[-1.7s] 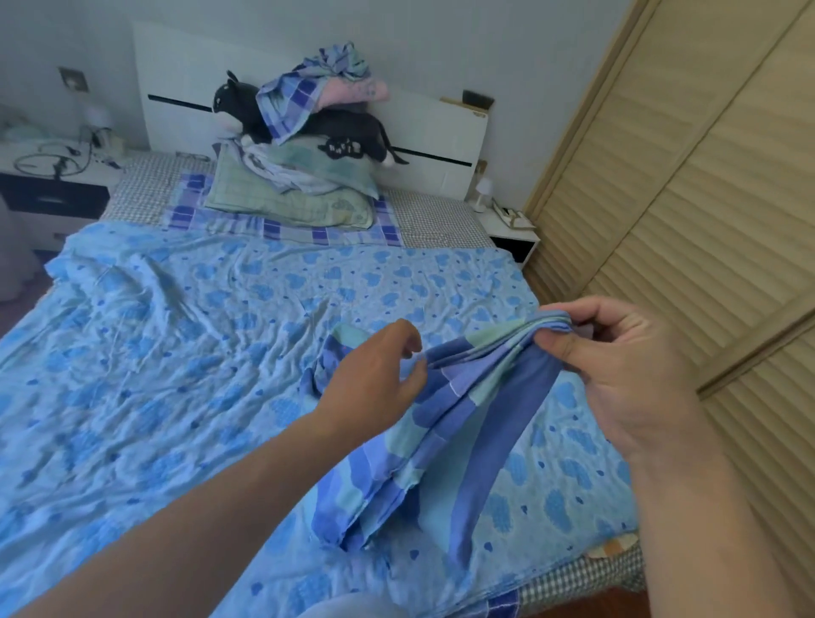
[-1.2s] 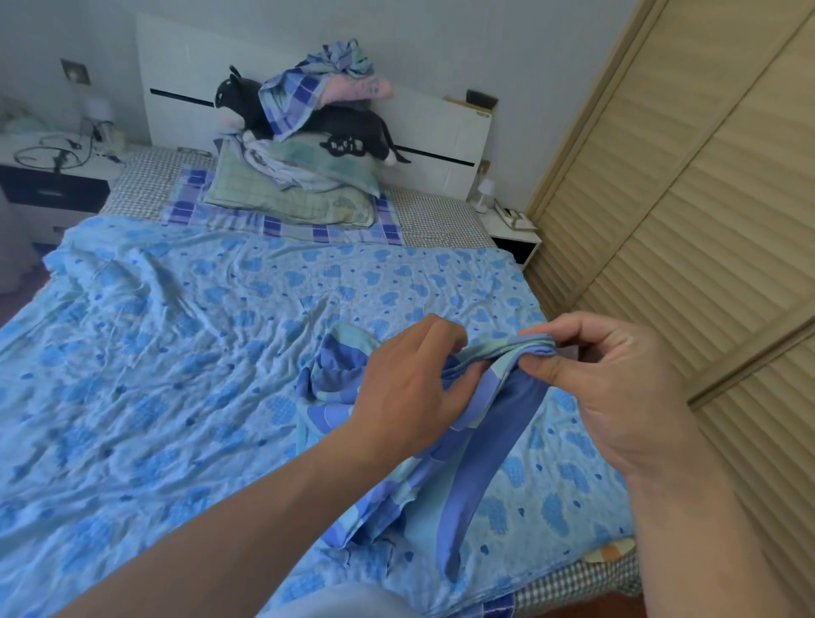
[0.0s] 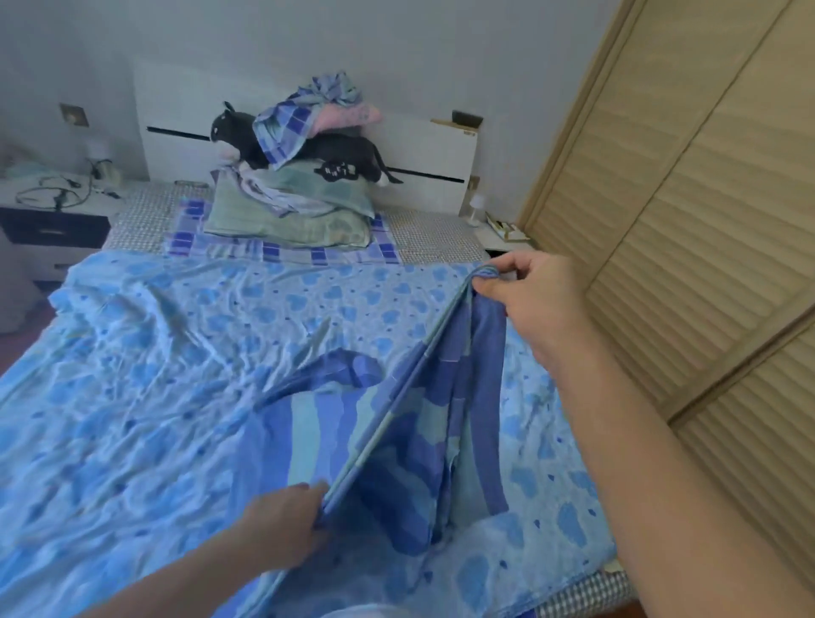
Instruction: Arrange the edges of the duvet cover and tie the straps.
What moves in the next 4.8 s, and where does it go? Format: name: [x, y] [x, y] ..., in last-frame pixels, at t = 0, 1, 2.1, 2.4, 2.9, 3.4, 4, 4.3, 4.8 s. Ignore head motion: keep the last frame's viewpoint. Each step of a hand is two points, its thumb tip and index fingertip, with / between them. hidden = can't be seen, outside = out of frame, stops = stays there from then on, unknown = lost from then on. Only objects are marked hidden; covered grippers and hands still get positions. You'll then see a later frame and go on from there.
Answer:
blue and green striped duvet cover: [388, 440] [420, 456] [415, 454] [412, 458] [410, 436] [407, 414] [408, 395] [412, 403] [418, 444]
left hand: [328, 517]/[325, 497] [400, 362]/[377, 379] [384, 351]/[386, 352] [391, 386]/[376, 366] [367, 408]/[360, 393] [340, 446]/[362, 431] [400, 438]/[384, 456] [361, 447]/[358, 465] [382, 431]/[391, 383]
right hand: [469, 282]/[475, 275] [411, 288]/[421, 287] [417, 280]/[424, 276] [415, 279]/[423, 275] [418, 266]/[429, 264] [444, 242]/[452, 238] [437, 231]/[447, 229] [467, 232]/[474, 231] [433, 354]/[413, 313]

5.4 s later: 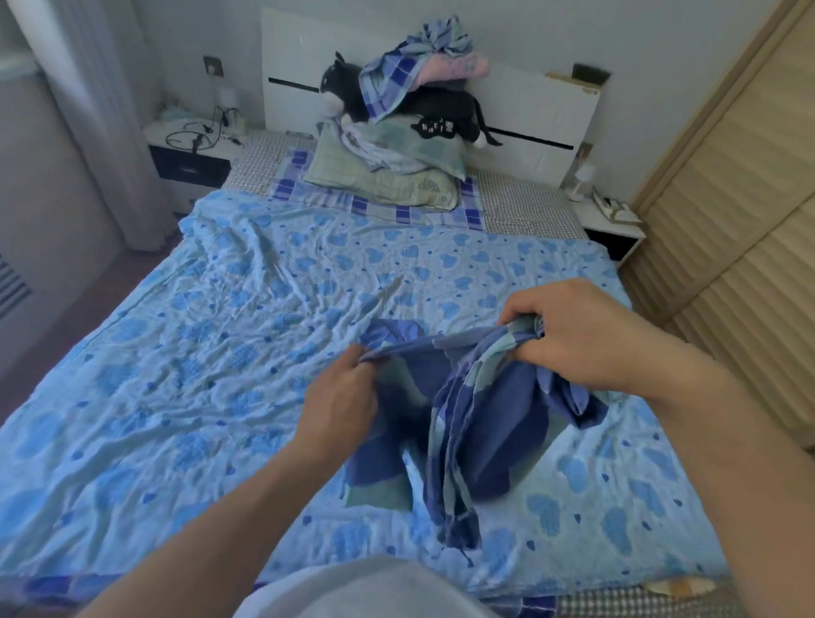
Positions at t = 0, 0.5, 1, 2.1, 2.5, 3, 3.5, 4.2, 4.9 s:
left hand: [358, 395]/[376, 378] [462, 426]/[424, 438] [420, 431]/[397, 423] [329, 477]/[333, 475] [368, 492]/[360, 491] [329, 496]/[328, 479] [292, 475]/[291, 469] [366, 487]/[366, 478] [312, 528]/[333, 516]
right hand: [512, 346]/[503, 335] [521, 293]/[527, 287] [492, 284]/[502, 275] [529, 284]/[543, 273] [534, 306]/[548, 298] [560, 300]/[568, 284] [530, 303]/[544, 289] [520, 301]/[531, 289] [541, 300]/[552, 291]

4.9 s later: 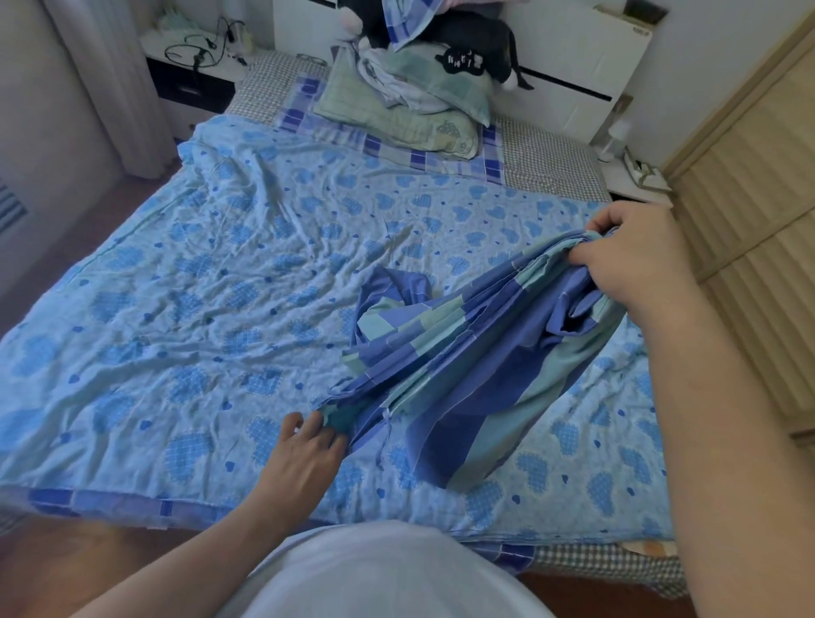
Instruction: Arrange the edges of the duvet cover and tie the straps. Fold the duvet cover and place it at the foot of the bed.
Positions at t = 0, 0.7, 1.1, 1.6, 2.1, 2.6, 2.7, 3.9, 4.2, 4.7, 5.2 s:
blue and green striped duvet cover: [465, 357] [469, 397] [413, 459] [414, 438] [410, 444] [406, 472] [404, 474] [398, 471] [376, 481] [383, 438] [396, 432]
left hand: [304, 468]/[325, 459] [322, 495]/[304, 487] [262, 541]/[261, 530] [371, 434]/[351, 425] [307, 463]/[307, 456] [260, 516]/[256, 507] [240, 536]/[251, 522] [274, 542]/[289, 540] [243, 498]/[244, 506] [346, 449]/[333, 474] [318, 491]/[325, 494]
right hand: [568, 254]/[584, 245] [628, 351]/[616, 333] outside outside outside outside outside outside/[521, 608] outside/[457, 592] [349, 475]/[341, 452] [352, 487]/[357, 488]

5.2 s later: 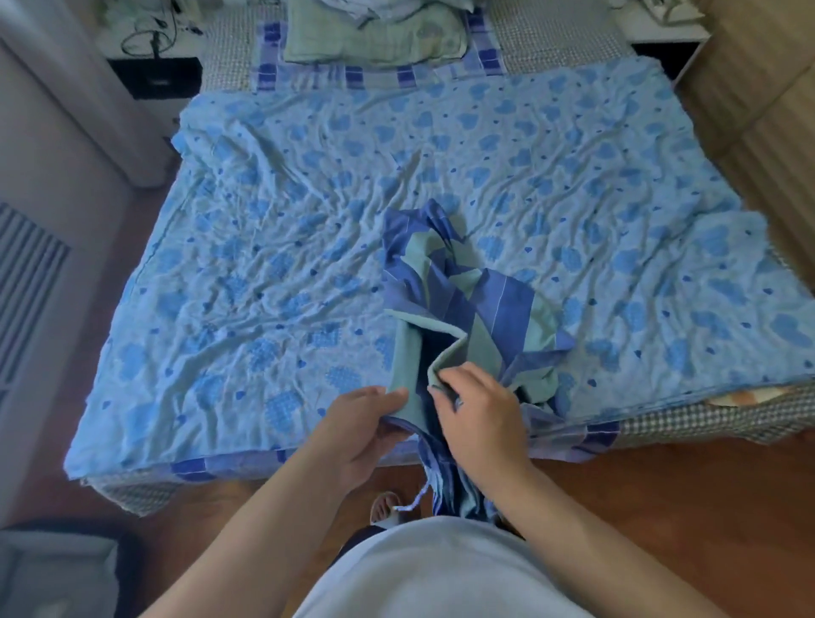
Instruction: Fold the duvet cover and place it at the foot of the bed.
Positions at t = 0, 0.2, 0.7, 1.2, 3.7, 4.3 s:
blue and green striped duvet cover: [465, 331] [462, 337] [464, 338] [453, 421] [607, 65] [484, 25]
left hand: [408, 398]/[415, 400] [399, 417]/[410, 415] [407, 401]/[413, 413] [257, 510]/[268, 501] unknown
right hand: [438, 388]/[443, 387] [415, 405]/[408, 396] [406, 423]/[397, 407] [704, 604]/[706, 594] unknown

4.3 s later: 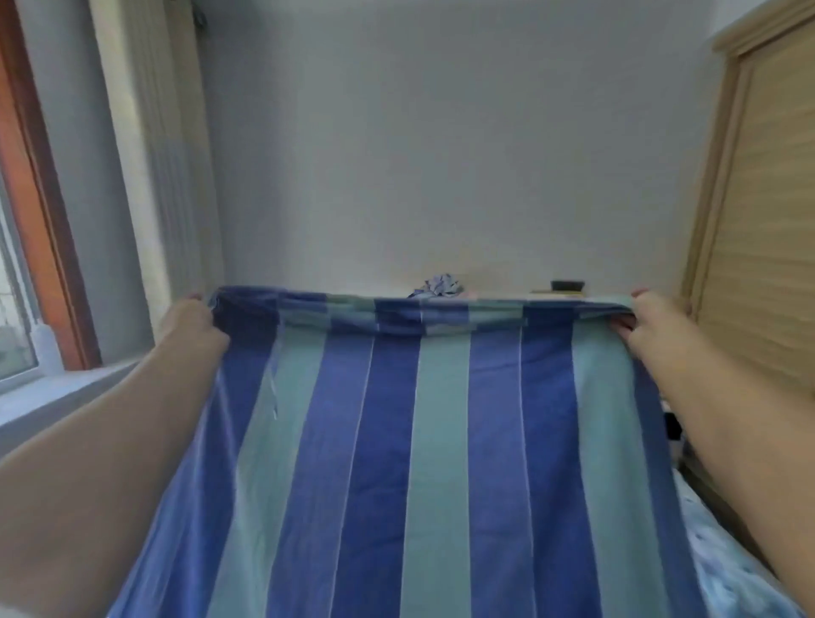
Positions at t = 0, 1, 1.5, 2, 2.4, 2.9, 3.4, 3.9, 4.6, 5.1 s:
blue and green striped duvet cover: [427, 459] outside outside outside outside outside [454, 617] [451, 610] [478, 606] [486, 594]
right hand: [626, 297]/[630, 280] outside outside outside [558, 597]/[567, 584] [544, 536]/[542, 542] [544, 525]/[549, 541] [525, 565]/[518, 556] [534, 533]/[527, 522] [539, 522]/[535, 528]

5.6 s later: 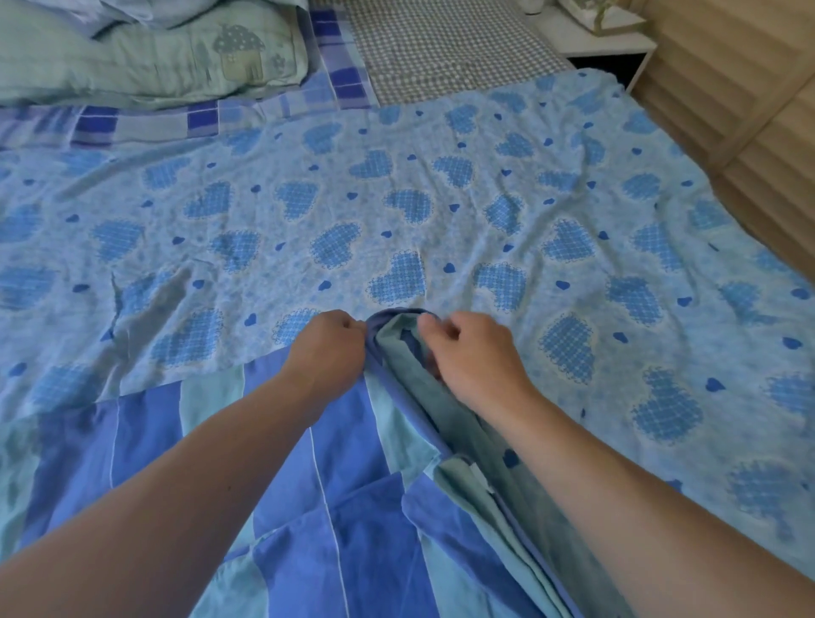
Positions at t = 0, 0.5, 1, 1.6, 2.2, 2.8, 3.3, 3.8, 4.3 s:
blue and green striped duvet cover: [306, 497] [313, 483] [311, 485] [259, 579] outside outside [215, 555] [225, 599] [225, 599]
left hand: [351, 332]/[354, 348] [384, 314]/[392, 310] [395, 370]/[379, 316] [305, 416]/[322, 391] outside outside outside [21, 471]/outside outside
right hand: [421, 314]/[439, 352] [410, 310]/[398, 318] [415, 296]/[414, 303] [468, 369]/[465, 343] [515, 448]/[520, 382] [435, 393]/[431, 384] [405, 339]/[400, 321] [305, 366]/[332, 328] [133, 502]/[158, 438]

